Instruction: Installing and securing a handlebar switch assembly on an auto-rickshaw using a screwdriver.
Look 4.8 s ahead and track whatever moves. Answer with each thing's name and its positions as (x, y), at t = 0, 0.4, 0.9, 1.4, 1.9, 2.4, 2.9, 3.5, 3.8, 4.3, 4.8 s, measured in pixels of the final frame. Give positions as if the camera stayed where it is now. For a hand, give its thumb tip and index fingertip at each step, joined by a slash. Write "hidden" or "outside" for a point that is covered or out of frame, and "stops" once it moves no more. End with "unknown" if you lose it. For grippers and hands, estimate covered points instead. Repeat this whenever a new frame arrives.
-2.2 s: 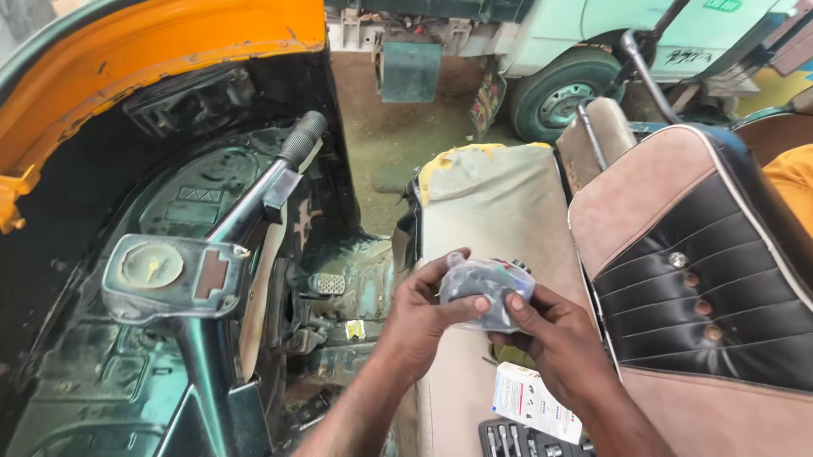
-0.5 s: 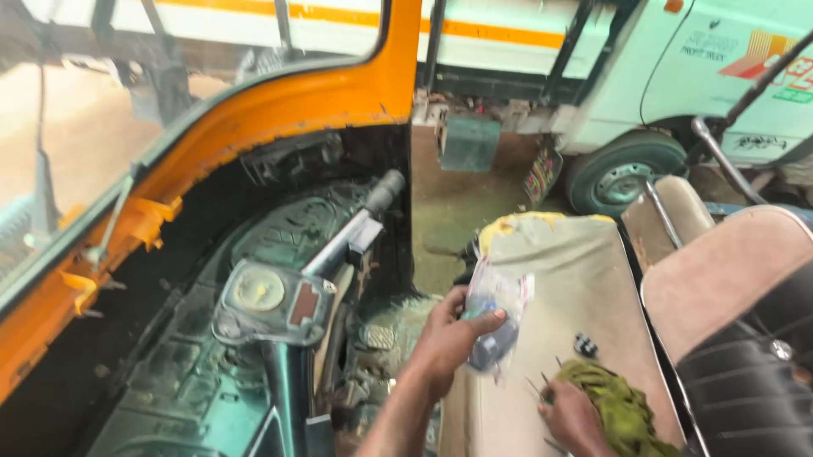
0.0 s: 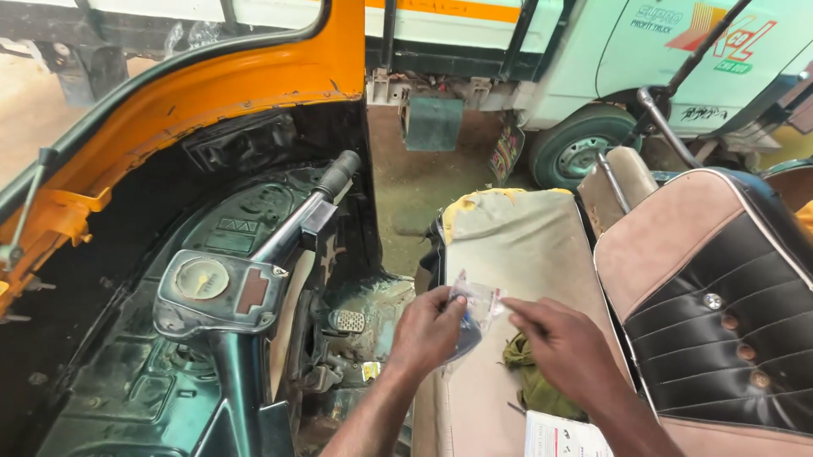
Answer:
black handlebar switch assembly with cable: (462, 336) (463, 343) (464, 352) (447, 374) (452, 383) (492, 369) (536, 354) (532, 368) (532, 358) (550, 343) (531, 337)
clear plastic bag: (470, 317) (481, 330) (490, 332) (447, 376) (449, 385) outside (550, 361) (543, 374) (538, 358) (535, 348) (523, 336)
green-handled screwdriver: (503, 308) (528, 318) (547, 325) (556, 360) stops
torn plastic strip with pink print: hidden hidden hidden hidden hidden (418, 292) hidden hidden hidden (494, 364) (494, 364)
left hand: (463, 298)/(462, 302) (468, 311)/(470, 313) (482, 305)/(477, 304) (473, 310)/(467, 316) (468, 304)/(460, 310) (415, 290)/(407, 301) (521, 369)/(535, 326) (515, 387)/(530, 343) (509, 358)/(518, 339) (492, 330)/(493, 331) (482, 343)/(489, 329)
right hand: (517, 315)/(509, 296) (490, 316)/(482, 310) (552, 336)/(548, 336) (459, 350)/(462, 372) (478, 397)/(481, 378) (527, 426)/(525, 400) (590, 375)/(586, 355) (561, 395)/(554, 364) (579, 366)/(569, 353) (662, 317)/(662, 315) (610, 308)/(610, 305)

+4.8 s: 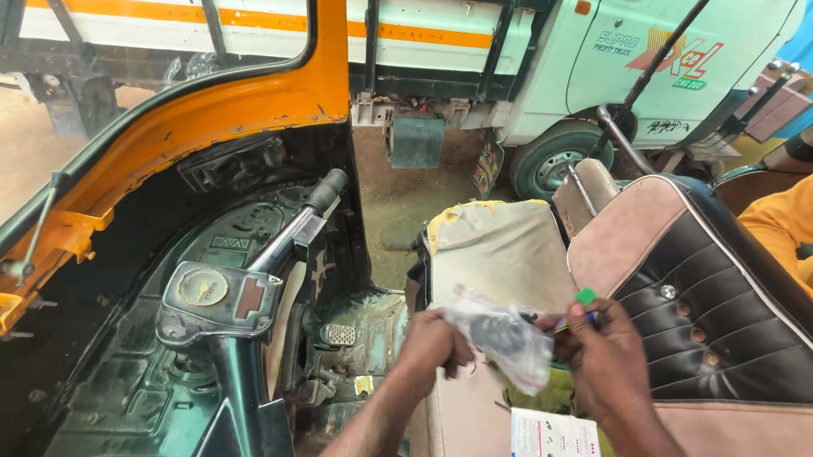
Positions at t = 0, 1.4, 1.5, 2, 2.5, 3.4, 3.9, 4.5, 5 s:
black handlebar switch assembly with cable: (506, 338) (568, 359) (537, 370) (492, 312) (505, 330) (513, 328) (508, 340) (509, 348) (508, 349)
left hand: (461, 346)/(468, 333) (535, 390)/(560, 362) (531, 379)/(542, 346) (485, 333)/(463, 302) (496, 346)/(468, 330) (520, 381)/(507, 368) (511, 358)/(502, 323) (517, 369)/(509, 333) (509, 371)/(508, 335)
right hand: (576, 305)/(576, 303) (690, 317)/(669, 303) (635, 342)/(607, 317) (493, 424)/(488, 420) (525, 345)/(516, 325) (543, 338)/(540, 322) (524, 370)/(531, 327) (526, 373)/(547, 348) (528, 370)/(556, 356)

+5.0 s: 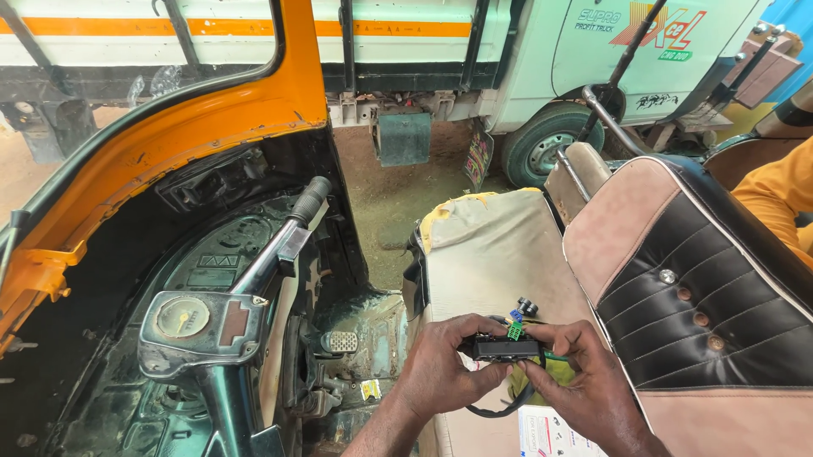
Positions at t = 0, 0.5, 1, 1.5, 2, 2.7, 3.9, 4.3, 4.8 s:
black handlebar switch assembly with cable: (506, 348) (506, 344) (505, 346) (503, 341) (503, 340) (501, 340) (519, 354) (530, 387) (539, 376)
left hand: (508, 373)/(504, 334) (508, 364)/(502, 328) (508, 369)/(499, 332) (510, 355)/(497, 333) (504, 362)/(498, 331) (496, 361)/(489, 328) (472, 337)/(464, 278) (426, 306)/(378, 232) (465, 367)/(433, 320)
right hand: (530, 366)/(557, 349) (529, 363)/(546, 336) (528, 364)/(545, 334) (528, 361)/(543, 334) (525, 358)/(540, 328) (523, 357)/(537, 331) (536, 357)/(521, 316) (543, 390)/(515, 350) (550, 368)/(520, 345)

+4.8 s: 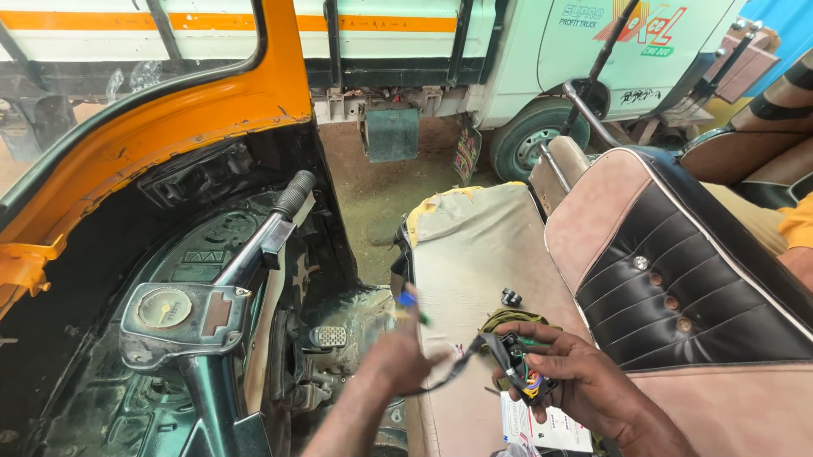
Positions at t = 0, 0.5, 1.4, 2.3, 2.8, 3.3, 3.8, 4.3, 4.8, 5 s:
black handlebar switch assembly with cable: (520, 366) (531, 365) (345, 288) (313, 260) (321, 253) (345, 267) (371, 282) (380, 280) (322, 279) (304, 277)
left hand: (448, 359)/(418, 313) (472, 330)/(460, 315) (266, 241)/(273, 221) (313, 210)/(303, 249) (317, 218)/(305, 243) (327, 209)/(339, 186) (330, 293)/(333, 273) (346, 292)/(351, 266) (284, 299)/(286, 303) (276, 309)/(283, 313)
right hand: (529, 357)/(501, 335) (546, 351)/(508, 329) (344, 283)/(323, 275) (316, 254)/(304, 247) (316, 255)/(324, 243) (359, 264)/(348, 249) (377, 291)/(367, 270) (382, 287)/(382, 266) (325, 264)/(329, 255) (310, 250)/(319, 245)

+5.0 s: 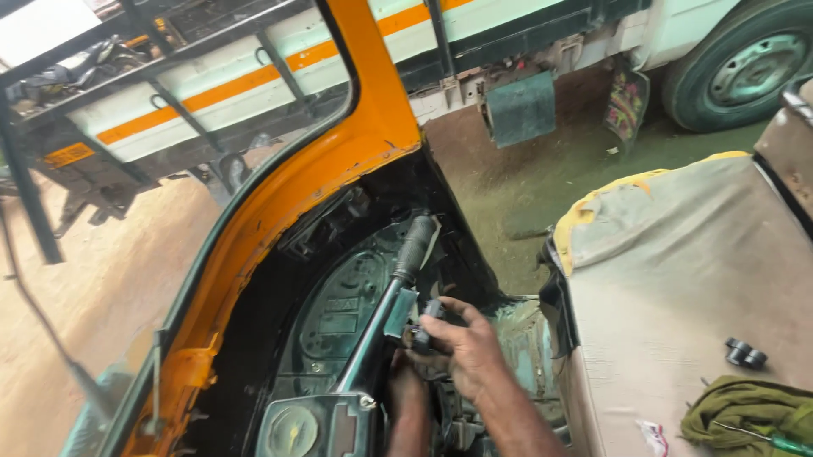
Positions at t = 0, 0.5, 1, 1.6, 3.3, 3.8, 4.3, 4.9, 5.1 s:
left hand: (406, 349)/(414, 350) (400, 344)/(403, 343) (409, 363)/(402, 346) (414, 394)/(412, 367) unknown

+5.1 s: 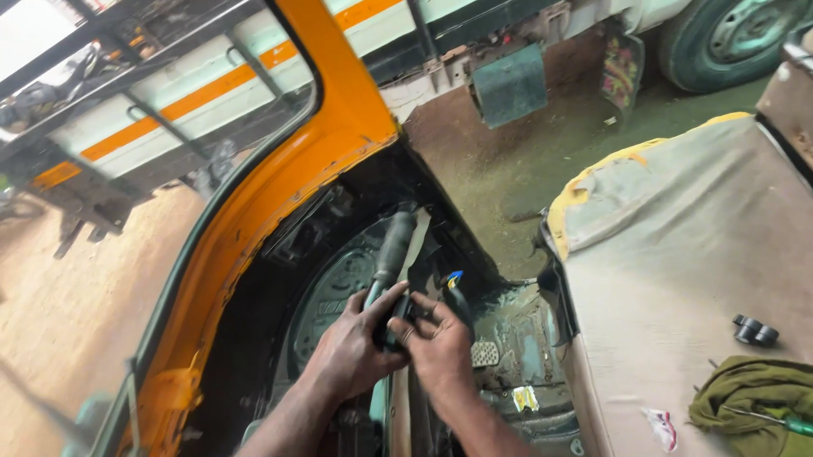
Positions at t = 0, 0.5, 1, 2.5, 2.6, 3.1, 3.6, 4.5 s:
black handlebar switch assembly with cable: (398, 320) (393, 324) (393, 322) (455, 335) (460, 336) (462, 332) (452, 336) (451, 328)
left hand: (408, 364)/(399, 276) (402, 365)/(402, 283) (394, 365)/(396, 283) (387, 359)/(398, 282) (391, 357)/(400, 283) (422, 352)/(432, 325) (441, 354)/(437, 346) (436, 340)/(431, 332)
right hand: (392, 324)/(408, 296) (392, 345)/(410, 296) (401, 359)/(412, 293) (463, 359)/(457, 305) (471, 357)/(459, 304) (480, 352)/(458, 303) (472, 351)/(453, 307) (465, 350)/(451, 299)

